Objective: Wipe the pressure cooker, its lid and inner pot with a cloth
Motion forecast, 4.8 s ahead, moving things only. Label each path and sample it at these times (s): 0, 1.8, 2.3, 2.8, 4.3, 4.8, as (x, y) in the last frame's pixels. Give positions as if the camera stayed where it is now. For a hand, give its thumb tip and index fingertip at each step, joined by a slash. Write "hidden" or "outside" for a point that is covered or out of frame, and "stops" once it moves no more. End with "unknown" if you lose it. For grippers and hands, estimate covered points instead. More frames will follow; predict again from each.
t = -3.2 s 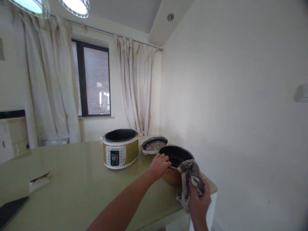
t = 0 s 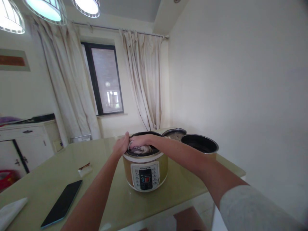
gray patterned cloth: (141, 149) hidden hidden (140, 149) (151, 151) (143, 137)

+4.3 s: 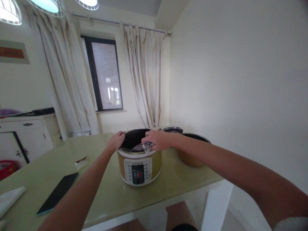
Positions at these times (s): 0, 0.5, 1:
gray patterned cloth: (144, 147) (139, 134) (136, 135)
right hand: (149, 148)/(145, 146) (142, 131)/(138, 130) (142, 133)/(138, 131)

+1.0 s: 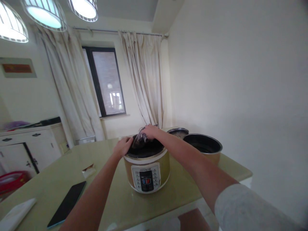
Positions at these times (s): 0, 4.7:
gray patterned cloth: (141, 139) (137, 150)
left hand: (131, 137)/(132, 139) (133, 149)/(138, 148)
right hand: (147, 137)/(142, 135) (153, 150)/(159, 155)

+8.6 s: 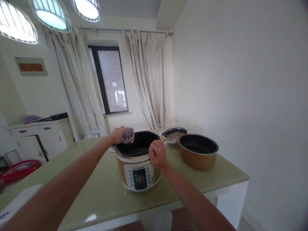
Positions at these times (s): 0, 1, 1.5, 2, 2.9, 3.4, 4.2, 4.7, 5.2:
gray patterned cloth: (127, 136) (135, 150) (143, 145) (142, 145) (139, 146) (139, 133) (156, 137) (131, 148) (129, 146)
left hand: (122, 138)/(128, 132) (131, 152)/(135, 152) (142, 148)/(145, 144) (151, 150)/(152, 151) (143, 150)/(143, 150) (140, 130)/(141, 129) (159, 137)/(158, 137) (128, 150)/(133, 147) (134, 153)/(130, 146)
right hand: (150, 147)/(151, 153) (151, 147)/(151, 153) (150, 147)/(150, 152) (151, 147)/(149, 152) (152, 148)/(150, 152) (151, 148)/(149, 153) (152, 152)/(150, 150) (158, 143)/(156, 141) (154, 143)/(152, 149)

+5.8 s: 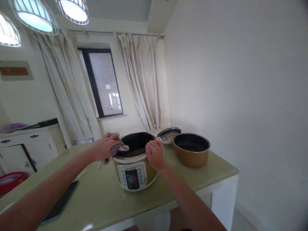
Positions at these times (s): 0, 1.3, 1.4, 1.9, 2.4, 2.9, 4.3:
gray patterned cloth: (116, 148) (157, 136) (152, 136) (133, 146) (125, 136) (131, 136) (146, 140)
gold and white pressure cooker: (136, 162) (137, 163) (138, 163) (137, 162) (136, 162) (138, 160) (143, 157)
left hand: (115, 151)/(119, 150) (159, 135)/(157, 136) (156, 134)/(153, 136) (131, 148)/(133, 145) (122, 133)/(121, 133) (131, 135)/(127, 130) (143, 145)/(145, 145)
right hand: (148, 145)/(146, 151) (147, 148)/(145, 150) (147, 147)/(145, 150) (148, 147)/(145, 151) (148, 148)/(145, 151) (146, 152)/(144, 150) (148, 160)/(143, 153)

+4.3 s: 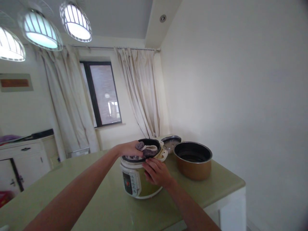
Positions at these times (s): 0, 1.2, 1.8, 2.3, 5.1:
gray patterned cloth: (144, 151) hidden (145, 163) (142, 157) (137, 159)
gold and white pressure cooker: (142, 169) (138, 172) (139, 178) (139, 178) (141, 178)
right hand: (147, 172)/(141, 166) (146, 172)/(144, 165) (148, 173)/(145, 164) (144, 175)/(145, 164) (139, 166)/(136, 158)

